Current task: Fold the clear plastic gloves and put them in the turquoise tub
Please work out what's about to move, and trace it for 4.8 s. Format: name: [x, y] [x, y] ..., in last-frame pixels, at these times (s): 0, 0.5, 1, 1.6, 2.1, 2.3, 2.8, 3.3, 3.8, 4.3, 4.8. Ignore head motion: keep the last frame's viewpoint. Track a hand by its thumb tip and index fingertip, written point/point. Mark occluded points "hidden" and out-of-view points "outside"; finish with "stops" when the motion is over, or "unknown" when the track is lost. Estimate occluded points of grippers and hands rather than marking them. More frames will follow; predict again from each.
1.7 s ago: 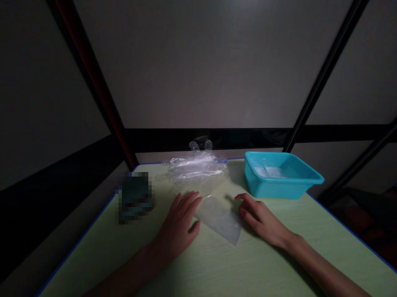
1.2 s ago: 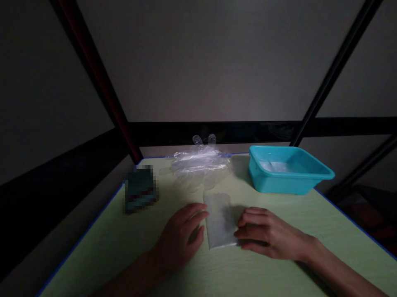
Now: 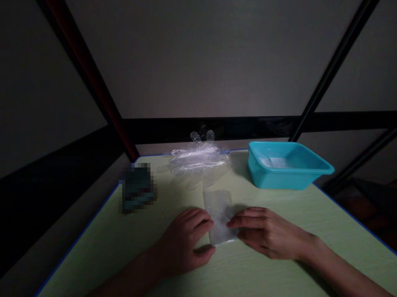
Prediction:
folded clear plastic glove: [220, 217] [220, 216] [220, 216] [222, 209] [222, 204] [222, 203] [216, 203] [219, 205] stops
left hand: [210, 247]/[218, 229] [211, 256]/[223, 242] [211, 255]/[223, 239] [208, 234]/[217, 215] [211, 210]/[211, 194] [212, 208]/[210, 191] [212, 206]/[207, 191] [213, 213]/[220, 195] [221, 229]/[218, 200] [220, 229]/[217, 198] [218, 248]/[225, 209]
right hand: [243, 242]/[243, 247] [241, 237]/[237, 240] [239, 240]/[237, 243] [239, 218]/[238, 224] [229, 193]/[230, 194] [231, 194]/[232, 190] [216, 230]/[211, 198] [219, 223]/[214, 194] [220, 227]/[213, 199] [221, 229]/[215, 197] [225, 241]/[216, 203]

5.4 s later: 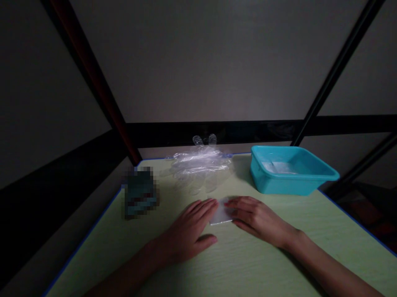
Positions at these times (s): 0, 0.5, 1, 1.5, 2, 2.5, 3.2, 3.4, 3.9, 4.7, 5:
folded clear plastic glove: [221, 211] [226, 213] [227, 208] [303, 158] [307, 160] [288, 175] [288, 170] [287, 172] [285, 176] [283, 176] [284, 169]
turquoise plastic tub: [292, 170] [292, 170] [292, 170] [284, 167] [287, 171] [287, 173] [290, 173] [288, 174] [289, 174] [286, 173] [279, 174]
left hand: [213, 240]/[222, 205] [213, 210]/[210, 219] [221, 202]/[220, 209] [259, 169]/[255, 174] [260, 177]/[255, 179] [264, 178]/[258, 179] [265, 176]/[258, 179] [264, 177]/[258, 179] [265, 176]/[259, 178] [261, 175]/[255, 177] [257, 174]/[252, 176]
right hand: [233, 222]/[227, 219] [235, 207]/[239, 210] [234, 201]/[241, 208] [311, 152]/[309, 160] [311, 151]/[313, 159] [285, 169]/[280, 166] [293, 175]/[284, 177] [306, 184]/[295, 179] [293, 182]/[284, 179] [300, 176]/[281, 171] [303, 179]/[293, 178]

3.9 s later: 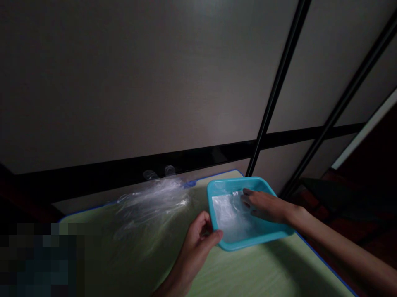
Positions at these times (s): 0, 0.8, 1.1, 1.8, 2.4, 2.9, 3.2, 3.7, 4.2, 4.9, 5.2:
clear plastic glove: hidden hidden hidden hidden [153, 202] [121, 245] [152, 280] outside outside outside outside
turquoise plastic tub: [248, 213] [246, 211] [240, 210] [247, 206] stops
left hand: [223, 229]/[217, 231] [220, 225]/[214, 228] [217, 221]/[212, 225] [170, 258]/[168, 256] [129, 292]/[128, 290] [129, 287]/[127, 275] [124, 287]/[126, 252] [143, 292]/[141, 250] outside/[144, 250] outside/[148, 256] outside/[151, 258]
right hand: [255, 212]/[247, 210] [259, 207]/[243, 202] [260, 220]/[252, 215] [189, 225]/[188, 220] [174, 204]/[173, 206] [147, 235]/[153, 237] unknown

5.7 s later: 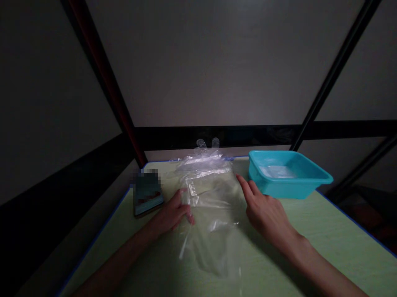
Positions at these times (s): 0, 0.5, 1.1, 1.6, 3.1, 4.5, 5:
clear plastic glove: [212, 224] [208, 223] [229, 248] [229, 245] [239, 242] [235, 243] [226, 243]
left hand: [190, 205]/[190, 191] [221, 258]/[235, 229] [223, 272]/[235, 234] [224, 275]/[236, 235] [237, 246]/[236, 214] [225, 241]/[224, 211] [201, 230]/[199, 203]
right hand: [259, 204]/[240, 176] [243, 199]/[236, 195] [231, 225]/[228, 209] [250, 194]/[244, 195] [245, 221]/[239, 199] [263, 294]/[250, 240] [247, 231]/[238, 199]

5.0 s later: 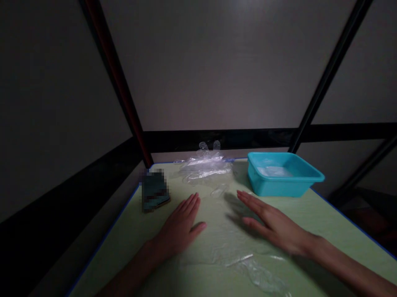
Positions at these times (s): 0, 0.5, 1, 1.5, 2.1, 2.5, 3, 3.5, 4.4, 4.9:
left hand: [203, 225]/[201, 201] [205, 227]/[203, 201] [192, 204]/[193, 193] [191, 205]/[193, 197] [193, 212]/[199, 200] [208, 227]/[210, 203] [229, 234]/[221, 204] [200, 234]/[199, 206] outside/[259, 296] [199, 222]/[206, 204]
right hand: [245, 224]/[237, 196] [228, 201]/[224, 188] [220, 184]/[220, 181] [229, 188]/[223, 181] [249, 207]/[230, 199] [223, 231]/[215, 200] [224, 237]/[218, 203] [226, 235]/[222, 200] [221, 242]/[201, 222] [249, 196]/[237, 188]

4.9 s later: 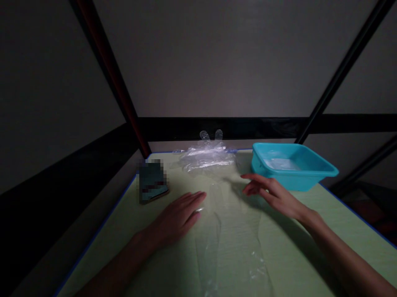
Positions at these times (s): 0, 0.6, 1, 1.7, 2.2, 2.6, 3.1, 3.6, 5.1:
clear plastic glove: [230, 235] [224, 235] [226, 233] [225, 233] [224, 237] [224, 237] [221, 235] [217, 223] [217, 208]
left hand: [198, 214]/[206, 196] [196, 207]/[203, 203] [197, 209]/[203, 207] [197, 210]/[204, 208] [205, 204]/[214, 202] [198, 198]/[213, 198] [202, 203]/[214, 204] [200, 198]/[215, 206] [205, 209]/[207, 195]
right hand: [254, 189]/[240, 180] [248, 190]/[246, 185] [246, 188]/[250, 192] [233, 188]/[229, 189] [234, 188]/[230, 196] [233, 204]/[236, 210] [272, 296]/outside [249, 215]/[250, 219] [232, 204]/[226, 191]

